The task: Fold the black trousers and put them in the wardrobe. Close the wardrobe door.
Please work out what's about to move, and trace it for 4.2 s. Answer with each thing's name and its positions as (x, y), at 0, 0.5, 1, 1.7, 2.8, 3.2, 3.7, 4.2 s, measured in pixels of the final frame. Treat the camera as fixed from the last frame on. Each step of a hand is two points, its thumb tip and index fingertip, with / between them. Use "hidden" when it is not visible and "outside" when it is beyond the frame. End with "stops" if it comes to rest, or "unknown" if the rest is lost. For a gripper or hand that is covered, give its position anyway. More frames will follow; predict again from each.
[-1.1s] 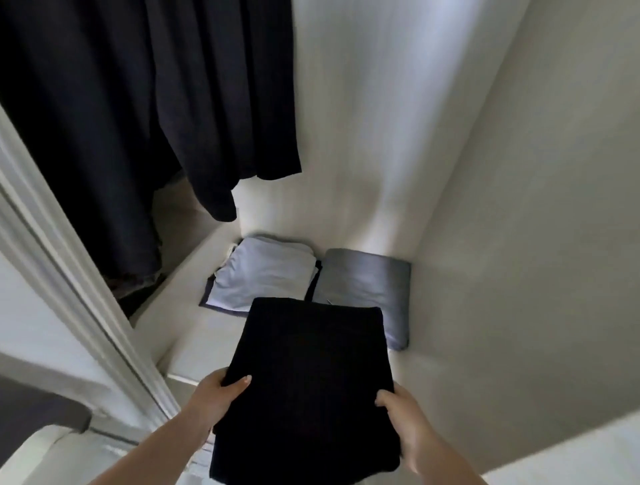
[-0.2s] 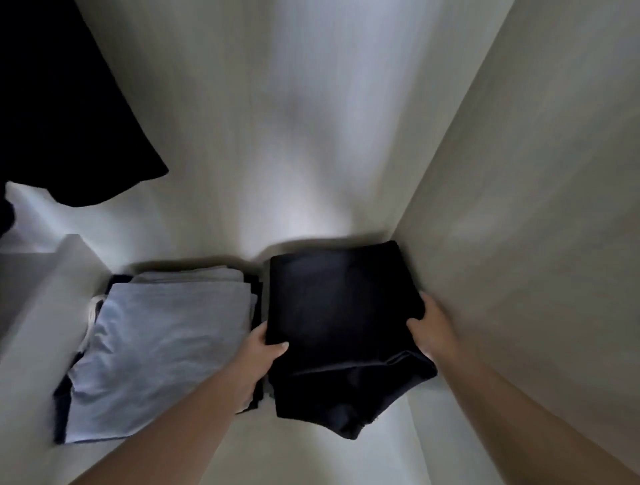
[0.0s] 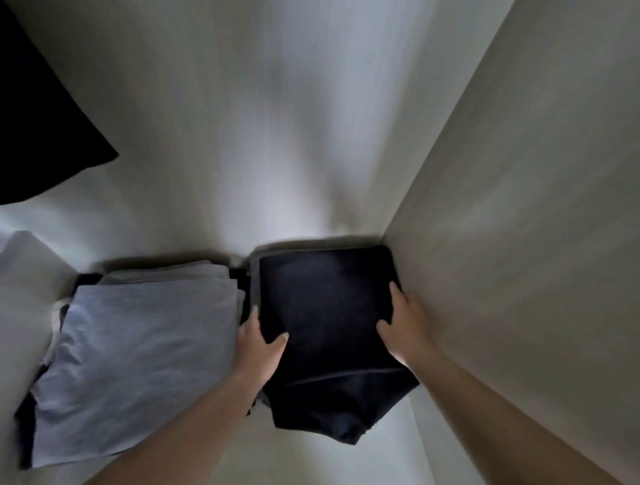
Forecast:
folded black trousers: (332, 335) (329, 338) (330, 326) (329, 322) hidden hidden hidden hidden
left hand: (286, 334)/(269, 307) (311, 301)/(293, 273) (314, 306)/(292, 273) (328, 358)/(312, 328) unknown
right hand: (380, 321)/(394, 283) (344, 291)/(362, 266) (344, 313)/(364, 278) (343, 344)/(357, 315) unknown

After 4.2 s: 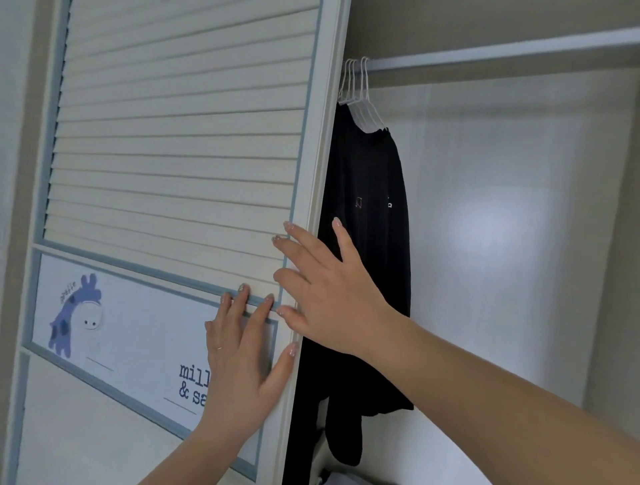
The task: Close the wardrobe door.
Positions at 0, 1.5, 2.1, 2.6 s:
white sliding wardrobe door with giraffe picture: (170, 255) (528, 323) (571, 336) (596, 340)
left hand: (291, 339)/(271, 290) outside outside outside
right hand: (282, 304)/(292, 278) outside outside outside

